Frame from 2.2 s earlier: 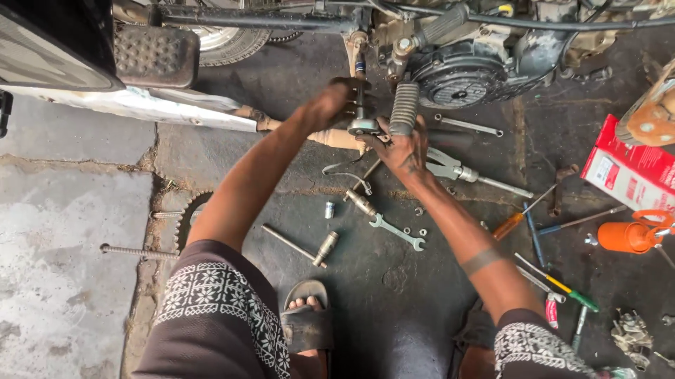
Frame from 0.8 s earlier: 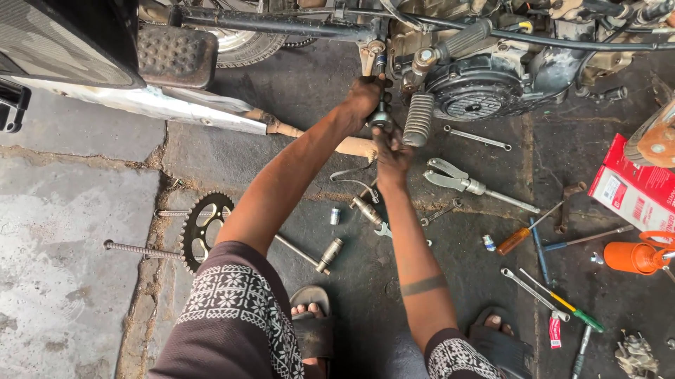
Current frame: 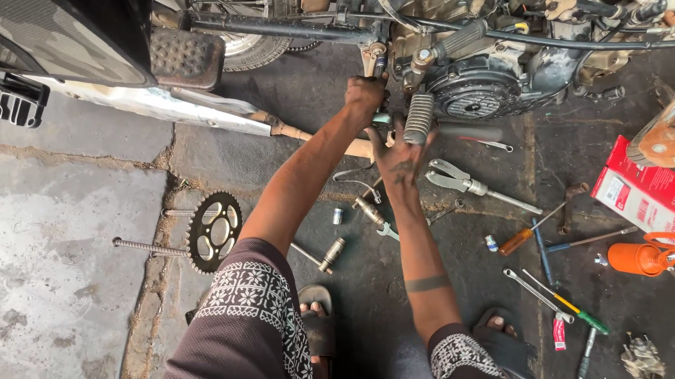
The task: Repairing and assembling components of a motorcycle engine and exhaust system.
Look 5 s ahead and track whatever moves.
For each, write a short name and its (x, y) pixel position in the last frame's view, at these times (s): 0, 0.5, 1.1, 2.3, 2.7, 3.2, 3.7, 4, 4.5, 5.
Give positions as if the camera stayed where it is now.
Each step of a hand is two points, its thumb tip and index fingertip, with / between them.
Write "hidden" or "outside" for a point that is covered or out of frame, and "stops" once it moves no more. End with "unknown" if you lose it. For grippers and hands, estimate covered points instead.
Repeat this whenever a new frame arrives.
ratchet wrench with socket extension: (388, 120) (385, 119) (382, 123) (383, 131) (387, 121) (388, 123) (391, 125) (384, 133) stops
left hand: (387, 74)/(379, 90) (386, 72)/(386, 84) (388, 76)/(365, 81) (383, 85)/(368, 91) (381, 93)/(381, 102) (380, 84)/(374, 95) (383, 89)/(363, 97) (381, 85)/(362, 89) (377, 85)/(358, 90) (372, 83)/(360, 87)
right hand: (369, 132)/(398, 121) (366, 130)/(398, 120) (376, 133)/(394, 122) (367, 136)/(384, 125) (385, 131)/(417, 124) (451, 116)/(470, 116) (460, 125)/(503, 130) (437, 146)/(446, 149) (426, 149)/(424, 142) (406, 146)/(397, 148)

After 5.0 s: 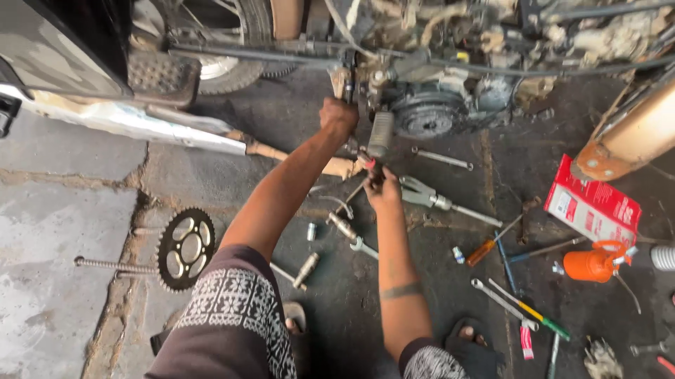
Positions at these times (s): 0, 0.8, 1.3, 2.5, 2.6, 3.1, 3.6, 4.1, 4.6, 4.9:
left hand: (352, 107)/(341, 111) (356, 109)/(340, 113) (352, 120)/(361, 130) (361, 124)/(334, 122) (363, 122)/(340, 121) (363, 124)/(345, 126) (361, 118)/(341, 120) (356, 120)/(339, 121) (360, 123)/(356, 133) (351, 117)/(330, 122)
right hand: (385, 164)/(377, 166) (424, 136)/(467, 131) (413, 159)/(413, 160) (428, 164)/(439, 158) (433, 139)/(473, 129) (435, 140)/(472, 137) (438, 144)/(465, 143) (411, 162)/(410, 162) (402, 168)/(397, 166) (408, 135)/(456, 133)

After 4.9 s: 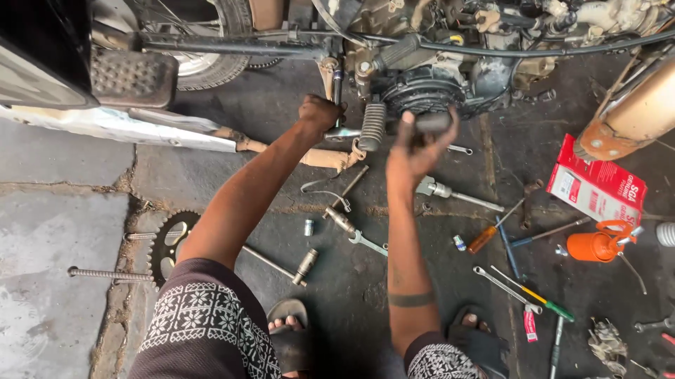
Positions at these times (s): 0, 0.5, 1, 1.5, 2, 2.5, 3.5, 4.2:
left hand: (345, 101)/(325, 107) (351, 109)/(318, 103) (353, 106)/(325, 104) (349, 106)/(324, 106) (348, 112)/(344, 126) (349, 104)/(345, 116) (350, 104)/(320, 102) (351, 101)/(320, 97)
right hand: (404, 116)/(454, 113) (417, 124)/(462, 123) (431, 130)/(458, 132) (403, 152)/(392, 153) (405, 141)/(392, 146) (432, 128)/(465, 125) (421, 121)/(462, 115) (413, 143)/(415, 147)

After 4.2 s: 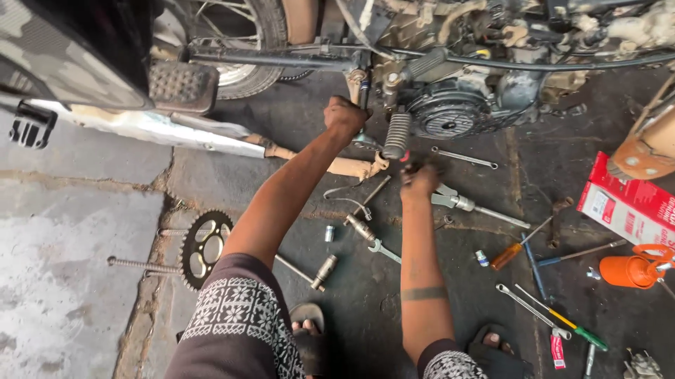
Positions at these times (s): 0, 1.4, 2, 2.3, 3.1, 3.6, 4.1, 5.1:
ratchet wrench with socket extension: (376, 147) (372, 156) (374, 148) (377, 149) (381, 152) (381, 149) (373, 164) (376, 155)
left hand: (371, 112)/(341, 108) (365, 118)/(358, 124) (367, 120)/(338, 115) (371, 112)/(338, 110) (371, 126)/(362, 132) (371, 125)/(375, 138) (369, 142)/(365, 143) (371, 120)/(353, 115)
right hand: (431, 154)/(433, 158) (421, 167)/(409, 170) (443, 150)/(465, 157) (429, 161)/(435, 165) (451, 146)/(489, 137) (443, 160)/(448, 161) (425, 176)/(420, 170) (411, 167)/(401, 168)

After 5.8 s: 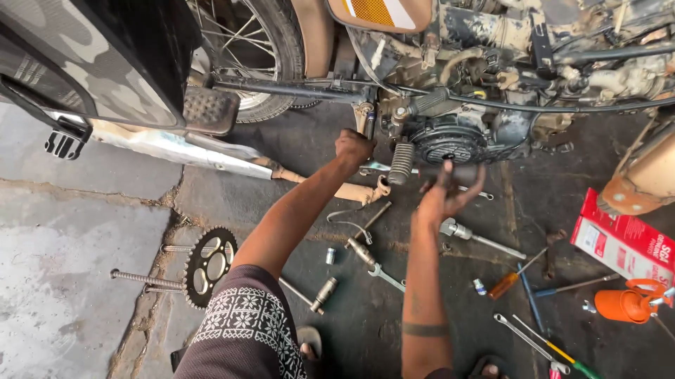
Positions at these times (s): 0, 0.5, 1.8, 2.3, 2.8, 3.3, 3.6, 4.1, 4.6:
ratchet wrench with socket extension: (382, 166) (382, 164) (391, 164) (383, 161) (364, 168) (384, 161) (379, 173) (372, 170) (370, 164)
left hand: (376, 142)/(353, 138) (376, 141)/(374, 148) (375, 144)/(359, 142) (376, 140)/(351, 142) (365, 146)/(348, 143) (380, 150)/(379, 157) (372, 144)/(370, 153) (368, 142)/(351, 146) (364, 134)/(337, 135)
right hand: (448, 163)/(484, 166) (450, 168)/(460, 177) (450, 147)/(486, 147) (440, 141)/(489, 136) (432, 141)/(464, 131) (444, 142)/(487, 141) (414, 185)/(408, 187) (411, 177)/(401, 181) (423, 176)/(426, 175)

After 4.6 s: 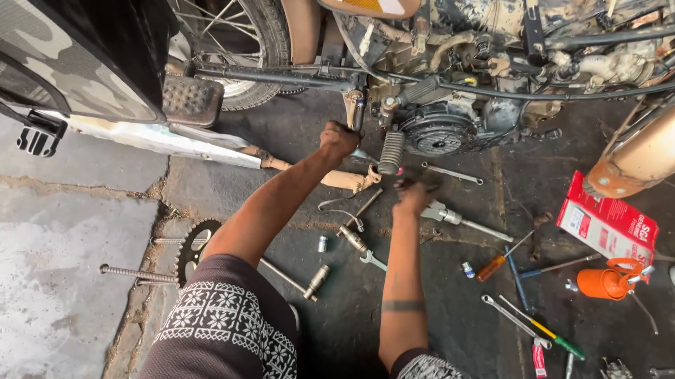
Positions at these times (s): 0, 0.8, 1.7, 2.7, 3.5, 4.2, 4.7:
left hand: (364, 130)/(336, 130) (362, 133)/(363, 143) (362, 129)/(348, 135) (363, 141)/(357, 148) (341, 156)/(359, 146) (363, 134)/(354, 142) (361, 134)/(356, 142)
right hand: (422, 170)/(425, 169) (420, 170)/(406, 169) (415, 170)/(421, 171) (433, 161)/(454, 161) (435, 164)/(459, 168) (430, 153)/(469, 153) (430, 163)/(434, 163)

